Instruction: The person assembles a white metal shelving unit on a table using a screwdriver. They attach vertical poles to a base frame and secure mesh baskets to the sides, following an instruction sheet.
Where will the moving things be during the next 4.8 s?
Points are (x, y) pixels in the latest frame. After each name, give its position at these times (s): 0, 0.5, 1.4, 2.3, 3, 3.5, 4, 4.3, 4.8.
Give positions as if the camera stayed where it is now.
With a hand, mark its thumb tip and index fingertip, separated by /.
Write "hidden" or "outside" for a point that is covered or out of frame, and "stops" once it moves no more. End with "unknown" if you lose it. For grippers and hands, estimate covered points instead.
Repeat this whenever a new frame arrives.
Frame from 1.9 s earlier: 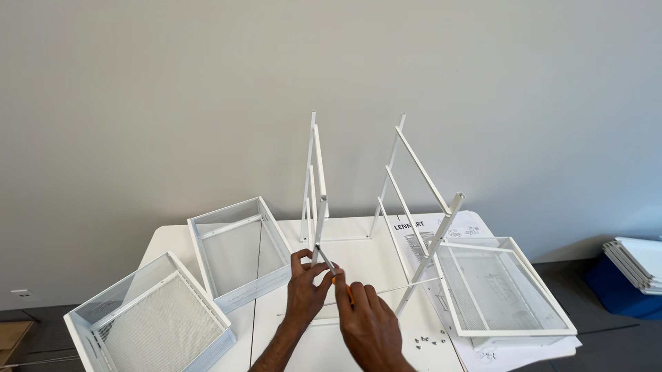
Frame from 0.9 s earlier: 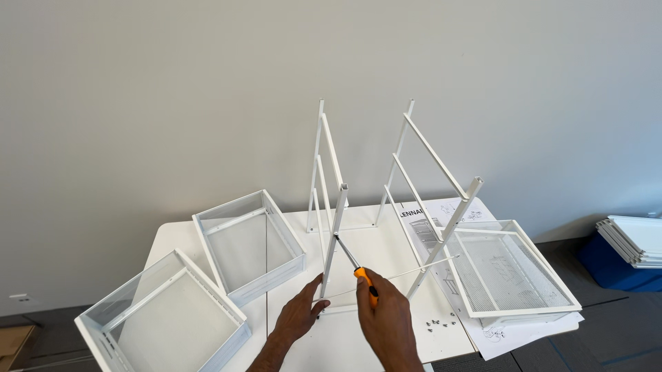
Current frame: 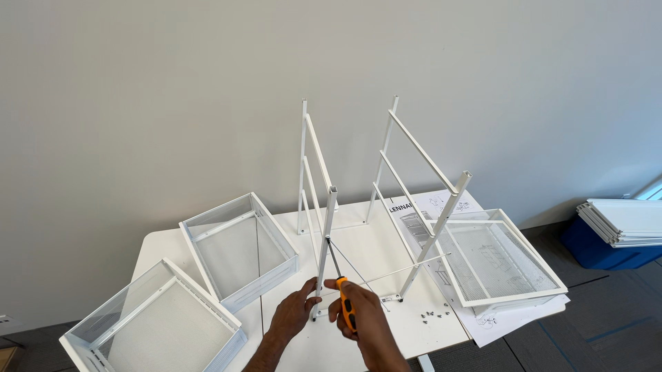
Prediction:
left hand: (316, 297)/(317, 280) (316, 298)/(320, 287) (317, 291)/(318, 296) stops
right hand: (345, 282)/(323, 284) (347, 292)/(352, 268) (347, 283)/(328, 286) (346, 295)/(344, 269) (346, 297)/(346, 272) (345, 292)/(341, 272) (343, 291)/(347, 283) stops

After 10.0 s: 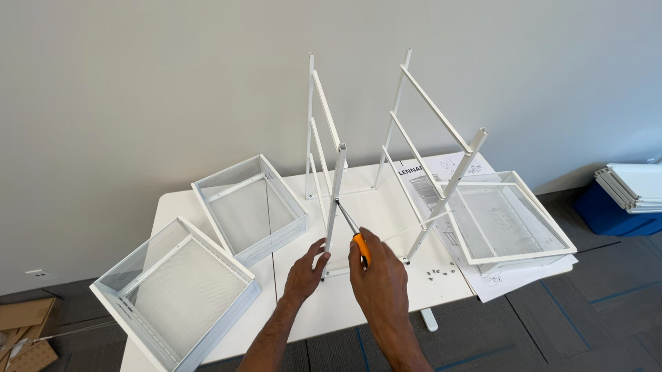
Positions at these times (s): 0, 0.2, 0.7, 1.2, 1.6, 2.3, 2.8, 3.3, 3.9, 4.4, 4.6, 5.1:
small dark screw: (337, 202) (337, 201) (336, 198) (335, 198) (335, 196) (338, 198) (340, 199) (340, 200) (341, 200) (346, 199) stops
left hand: (327, 253)/(325, 240) (327, 251)/(325, 242) (332, 259)/(321, 257) (325, 259)/(327, 262) (328, 257)/(329, 263) (327, 257)/(331, 263) (328, 258)/(330, 265) (329, 258)/(330, 267) stops
right hand: (354, 247)/(360, 231) (353, 244)/(358, 230) (354, 244)/(364, 230) (356, 243)/(361, 226) (356, 244)/(360, 232) (353, 250)/(354, 228) (354, 247)/(362, 229) (359, 252)/(357, 231) (360, 253)/(358, 233) (364, 252)/(361, 232) stops

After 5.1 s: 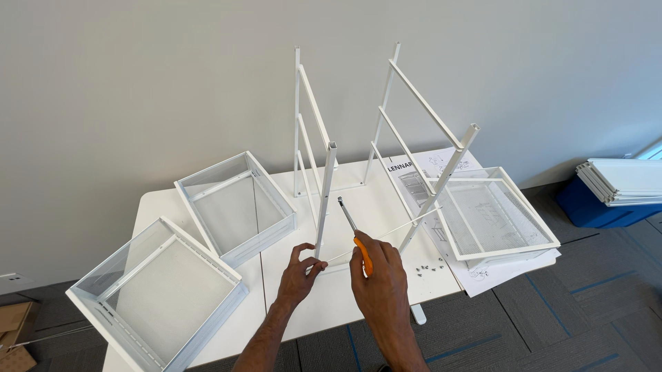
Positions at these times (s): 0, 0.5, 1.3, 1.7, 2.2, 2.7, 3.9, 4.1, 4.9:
orange-handled screwdriver: (357, 238) (358, 237) (358, 239) (359, 241) (361, 242) (363, 242) (463, 263) (470, 267) (451, 274)
thin white X-shaped cross brace: (376, 238) (378, 237) (378, 237) (378, 237) (378, 237) (378, 237) (347, 287) (340, 301) (343, 289)
small dark screw: (339, 199) (341, 200) (342, 202) (343, 203) (343, 204) (346, 209) (441, 237) (447, 244) (433, 255)
left hand: (324, 263)/(322, 269) (325, 262)/(322, 271) (325, 261)/(322, 270) (325, 261)/(322, 270) (323, 261)/(323, 270) (323, 261)/(325, 269) (317, 317)/(320, 324) (318, 335)/(320, 340) (336, 327)/(337, 332)
right hand: (358, 253)/(356, 233) (360, 254)/(358, 234) (361, 256)/(358, 235) (362, 257)/(359, 236) (362, 259)/(360, 238) (365, 256)/(363, 237) (464, 270)/(459, 260) (471, 272)/(465, 263) (454, 275)/(448, 271)

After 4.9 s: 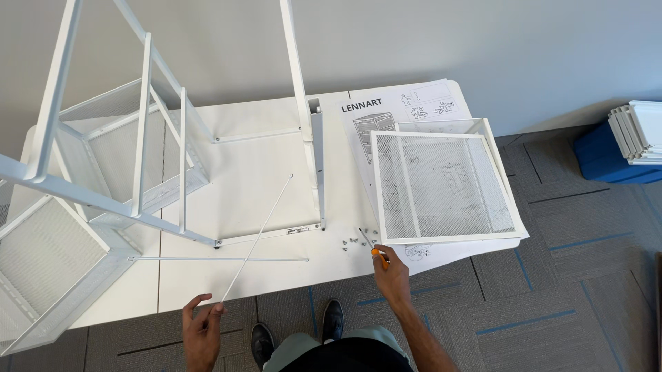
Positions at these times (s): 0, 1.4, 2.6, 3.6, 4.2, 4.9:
orange-handled screwdriver: (375, 252) (175, 335) (119, 224) (335, 211) (336, 220) (359, 236)
white metal shelving frame: (233, 129) (233, 129) (233, 129) (237, 127) (245, 123) (243, 146)
thin white X-shaped cross brace: (246, 259) (88, 329) (93, 160) (99, 161) stops
small dark screw: (360, 228) hidden hidden hidden hidden (363, 210)
left hand: (219, 307)/(227, 309) outside (66, 181)/(67, 175) (189, 238)/(186, 213) (200, 242)/(210, 235) (177, 272)/(193, 259)
right hand: (377, 255)/(375, 247) (175, 334)/(158, 327) (96, 227)/(112, 216) (314, 209)/(319, 196) (322, 219)/(320, 211) (338, 234)/(338, 220)

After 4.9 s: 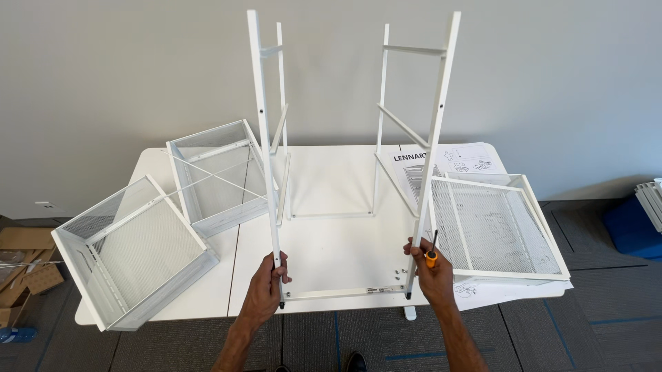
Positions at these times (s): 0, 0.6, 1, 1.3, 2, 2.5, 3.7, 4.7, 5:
orange-handled screwdriver: (431, 254) (446, 239) (447, 226) (448, 239) (419, 259) (407, 270) (417, 304) (411, 319) (415, 319)
small dark screw: (437, 231) (455, 210) (457, 190) (458, 214) (406, 238) (391, 253) (400, 279) (385, 299) (388, 298)
left hand: (279, 266)/(288, 259) (272, 246)/(286, 235) (274, 235)/(289, 226) (277, 244)/(285, 234) (292, 264)/(292, 259) (290, 274)/(290, 271) (275, 287)/(270, 271) (351, 298)/(345, 302) (354, 283)/(352, 274)
right hand: (415, 249)/(410, 240) (429, 230)/(423, 220) (430, 217)/(423, 211) (429, 230)/(423, 218) (403, 259)/(409, 246) (396, 271)/(402, 263) (410, 307)/(408, 300) (410, 327)/(406, 310) (412, 324)/(408, 311)

